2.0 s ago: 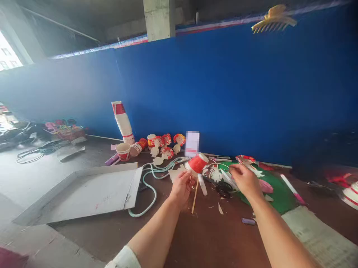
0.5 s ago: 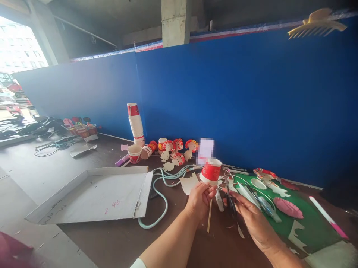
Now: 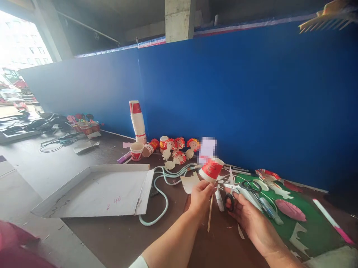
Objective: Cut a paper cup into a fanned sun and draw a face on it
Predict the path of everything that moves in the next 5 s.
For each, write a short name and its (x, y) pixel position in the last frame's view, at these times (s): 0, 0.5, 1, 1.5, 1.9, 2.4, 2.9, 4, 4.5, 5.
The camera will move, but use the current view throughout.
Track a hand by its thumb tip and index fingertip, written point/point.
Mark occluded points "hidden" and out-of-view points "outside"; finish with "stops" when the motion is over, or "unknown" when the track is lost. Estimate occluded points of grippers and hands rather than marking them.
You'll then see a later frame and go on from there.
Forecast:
black-handled scissors: (230, 197) (236, 202) (236, 190) (236, 188) (233, 191) (236, 189) (239, 194) (222, 193) (221, 196) (229, 196)
left hand: (217, 182)/(217, 183) (218, 183)/(219, 185) (218, 184)/(220, 185) (214, 181)/(214, 181) (208, 181)/(208, 181) (214, 184)/(215, 182) (214, 183)/(215, 181) (207, 180)/(207, 183) (209, 181)/(207, 181) (212, 184)/(211, 182)
right hand: (241, 194)/(226, 189) (232, 202)/(230, 192) (236, 197)/(233, 190) (229, 197)/(230, 187) (228, 200)/(228, 189) (230, 199)/(230, 191) (235, 203)/(233, 192) (225, 201)/(222, 190) (222, 203)/(220, 191) (225, 202)/(225, 188)

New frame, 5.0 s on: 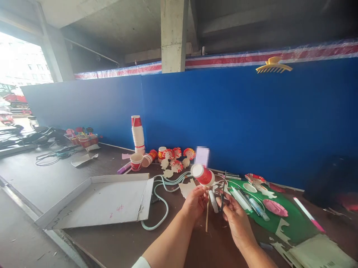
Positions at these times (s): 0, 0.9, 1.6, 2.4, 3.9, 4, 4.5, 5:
black-handled scissors: (222, 197) (222, 198) (213, 201) stops
left hand: (207, 187)/(206, 186) (203, 186)/(204, 186) (198, 182)/(199, 183) (205, 185)/(204, 188) (202, 183)/(202, 186) stops
right hand: (218, 201)/(219, 190) (220, 199)/(216, 194) (212, 203)/(208, 205) (207, 206)/(206, 200) stops

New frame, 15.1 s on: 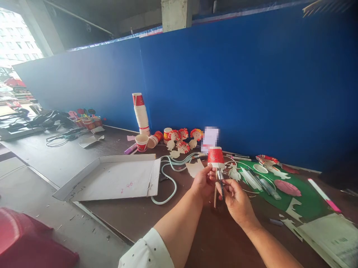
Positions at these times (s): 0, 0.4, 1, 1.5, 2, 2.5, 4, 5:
red and white paper cup: (216, 157) (215, 158) (219, 160) (220, 161) (223, 162) (222, 162) (225, 163) (214, 157)
left hand: (211, 165)/(212, 166) (212, 165)/(212, 167) (215, 166)/(216, 171) (215, 167)/(216, 172) (218, 168)/(221, 174) (218, 168)/(223, 175) (217, 168)/(219, 175) (208, 163)/(207, 166)
right hand: (217, 185)/(220, 183) (216, 184)/(220, 183) (220, 182)/(223, 181) (218, 184)/(221, 181) (221, 181)/(223, 178) (220, 180)/(223, 178) (222, 179)/(223, 177) (217, 185)/(219, 180)

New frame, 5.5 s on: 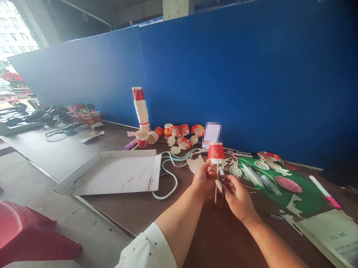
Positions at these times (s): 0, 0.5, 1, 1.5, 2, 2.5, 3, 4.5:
red and white paper cup: (216, 153) (216, 154) (216, 154) (216, 154) (216, 153) (216, 154) (221, 156) (225, 159)
black-handled scissors: (221, 182) (222, 181) (222, 181) (223, 181) (221, 181) (221, 181) (224, 179) (229, 176)
left hand: (210, 160)/(209, 162) (210, 160)/(211, 162) (210, 160)/(210, 161) (210, 160)/(210, 161) (211, 160)/(210, 161) (210, 160)/(210, 162) (215, 163)/(214, 164) (218, 164)/(218, 168)
right hand: (216, 183)/(219, 176) (217, 182)/(219, 176) (217, 182)/(219, 176) (218, 181)/(220, 177) (217, 182)/(219, 178) (216, 182)/(220, 179) (220, 180)/(223, 176) (223, 176)/(226, 174)

